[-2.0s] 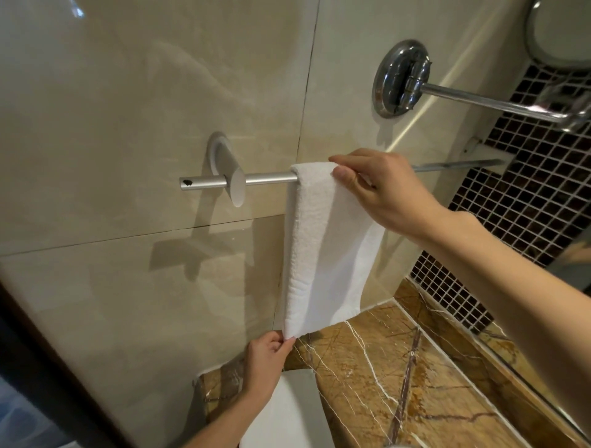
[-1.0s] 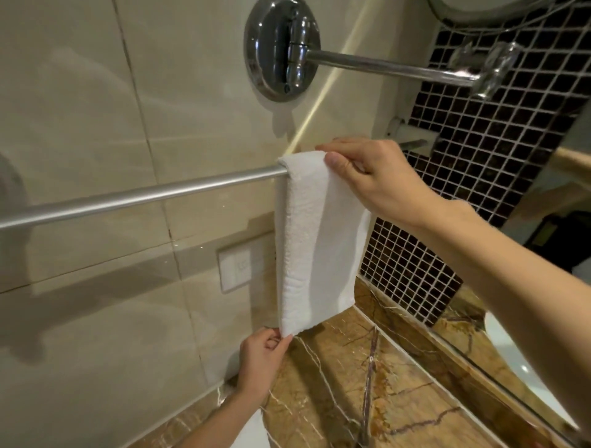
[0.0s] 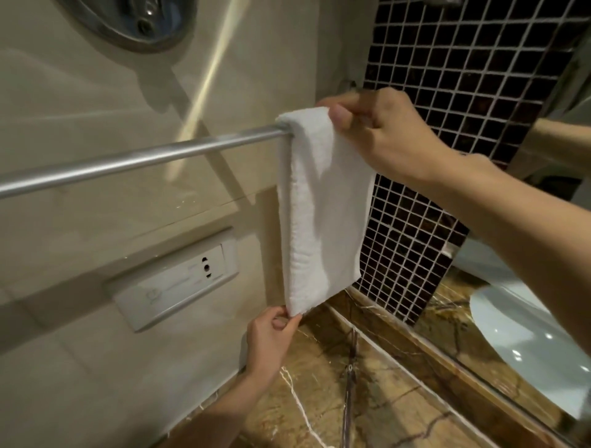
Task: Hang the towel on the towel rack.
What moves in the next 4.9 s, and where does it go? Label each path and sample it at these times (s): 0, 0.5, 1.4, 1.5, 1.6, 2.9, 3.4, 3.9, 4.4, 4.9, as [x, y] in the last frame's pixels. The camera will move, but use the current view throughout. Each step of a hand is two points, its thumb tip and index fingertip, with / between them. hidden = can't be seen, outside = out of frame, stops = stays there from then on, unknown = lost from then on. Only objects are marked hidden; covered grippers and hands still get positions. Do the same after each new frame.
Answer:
white hand towel: [325, 212] [332, 230] stops
white hand towel: outside outside outside outside outside outside outside outside outside [153, 297]
left hand: [301, 315]/[295, 317] [249, 373]/[246, 339] outside outside outside outside unknown
right hand: [331, 106]/[332, 131] [322, 299]/[329, 239] outside outside outside outside outside unknown

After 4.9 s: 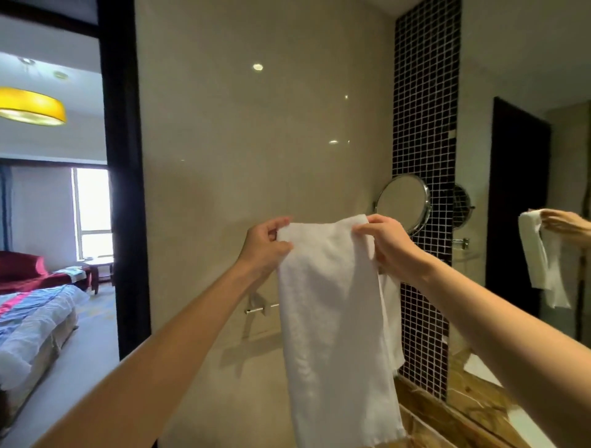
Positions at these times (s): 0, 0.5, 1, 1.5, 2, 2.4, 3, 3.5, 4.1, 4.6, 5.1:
white hand towel: [334, 323] [319, 251] [304, 297] [313, 336] [309, 339] [309, 344] [306, 340] [307, 345] stops
left hand: [289, 248]/[287, 223] [294, 197]/[286, 176] [274, 257]/[280, 242] [279, 284]/[280, 273] [282, 291]/[285, 282] [290, 289]/[293, 286] [294, 354]/[298, 349] [293, 419]/[284, 407] [299, 421]/[296, 423] [294, 423]/[283, 440] [295, 429]/[284, 417]
right hand: [352, 234]/[354, 231] [338, 181]/[334, 178] [321, 241]/[321, 241] [331, 277]/[331, 280] [326, 286]/[321, 282] [307, 287]/[302, 284] [294, 296]/[290, 291] [295, 292]/[289, 291] [297, 296]/[291, 292] [298, 297]/[295, 289] [301, 300]/[297, 292]

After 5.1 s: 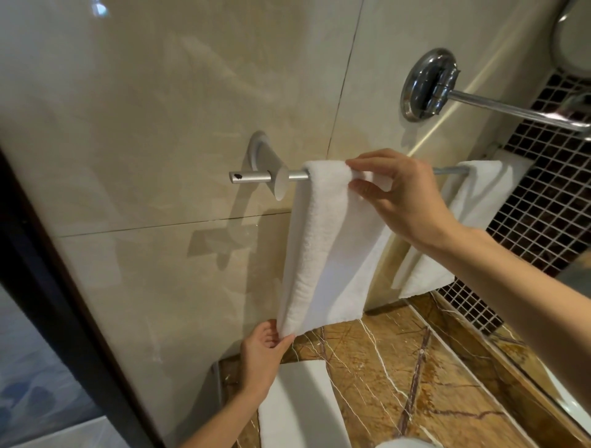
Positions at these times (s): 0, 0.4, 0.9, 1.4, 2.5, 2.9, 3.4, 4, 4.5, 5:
left hand: [293, 339]/[281, 324] [292, 336]/[292, 335] [300, 340]/[296, 328] [302, 339]/[295, 344] [297, 337]/[294, 339] [304, 336]/[299, 332] [304, 341]/[301, 340] [309, 343]/[291, 340] [303, 341]/[286, 335] [307, 359]/[300, 348]
right hand: [353, 181]/[347, 161] [351, 182]/[348, 163] [357, 173]/[346, 156] [358, 165]/[345, 168] [359, 164]/[340, 159] [382, 176]/[377, 150] [353, 313]/[352, 302] [374, 336]/[378, 331] [374, 335]/[373, 331] [375, 331]/[374, 328]

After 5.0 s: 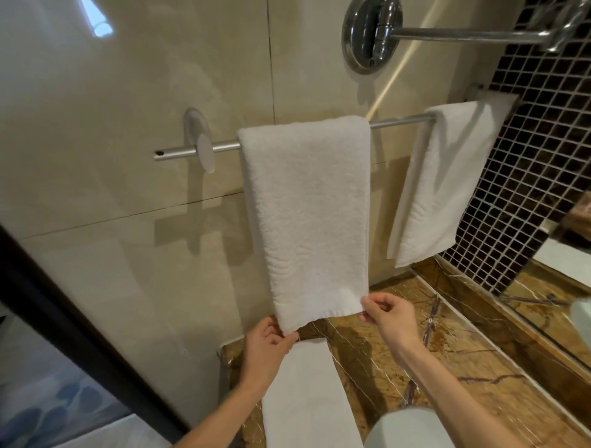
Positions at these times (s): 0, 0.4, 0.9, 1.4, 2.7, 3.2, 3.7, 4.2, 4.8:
white hand towel: [310, 224] [311, 221] [310, 217] [309, 218] [300, 218] [299, 217] [300, 216] [305, 216] [313, 214]
left hand: [297, 336]/[289, 325] [296, 334]/[288, 327] [297, 316]/[280, 306] [294, 309]/[284, 300] [294, 321]/[291, 312] [290, 320]/[281, 324] [286, 317]/[281, 317] [290, 315]/[287, 310] [294, 309]/[292, 305]
right hand: [362, 302]/[361, 298] [363, 293]/[363, 290] [360, 285]/[359, 284] [337, 192]/[332, 174] [267, 126]/[280, 139] [271, 129]/[276, 123] [285, 130]/[296, 133] [295, 131]/[303, 131] [306, 128]/[315, 130]

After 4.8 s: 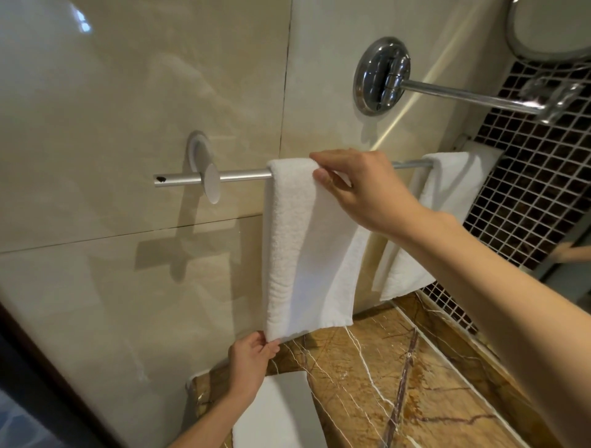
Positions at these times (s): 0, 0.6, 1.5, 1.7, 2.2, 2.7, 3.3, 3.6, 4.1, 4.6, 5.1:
white hand towel: [312, 249] [357, 238] [367, 233] [360, 239] [372, 242] stops
white hand towel: [280, 414] [280, 414] [280, 414] [280, 414] [280, 414] [280, 414] [280, 414] [280, 414] outside outside [304, 439]
left hand: [278, 342]/[276, 338] [314, 324]/[315, 322] [325, 316]/[323, 308] [324, 323]/[318, 308] [273, 414]/[278, 374] outside outside outside outside outside outside
right hand: [316, 165]/[322, 166] [369, 163]/[371, 165] [385, 165]/[384, 169] [388, 183]/[381, 160] [337, 406]/[338, 366] outside outside outside outside outside outside

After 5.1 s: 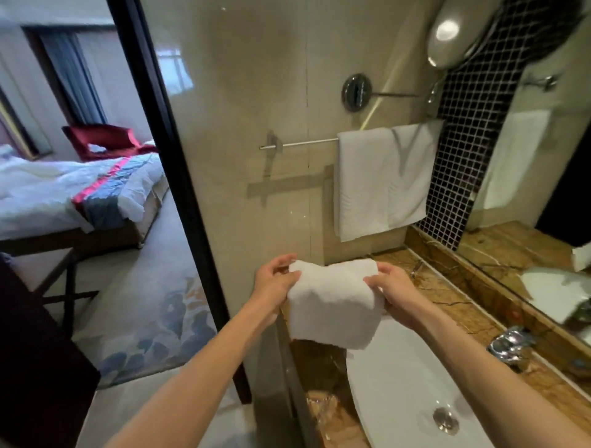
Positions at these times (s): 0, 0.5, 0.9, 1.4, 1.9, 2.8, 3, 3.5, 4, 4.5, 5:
white hand towel: [334, 300] [334, 261] [325, 199] [347, 131] [343, 104] [329, 198] [331, 202] [332, 208] [324, 210] [324, 206] [333, 211]
left hand: [298, 274]/[297, 255] [263, 181]/[264, 172] [233, 95]/[241, 81] [262, 11]/outside [282, 4]/outside [284, 127]/[286, 116] [287, 128]/[288, 113] [293, 133]/[296, 126] [294, 131]/[298, 129] [297, 192]/[295, 196] [302, 230]/[300, 231]
right hand: [364, 284]/[357, 273] [351, 189]/[339, 152] [322, 69]/[311, 47] outside outside [337, 118]/[331, 114] [337, 126]/[335, 119] [334, 134]/[331, 132] [311, 132]/[310, 132] [293, 139]/[300, 139] [300, 139]/[299, 137]

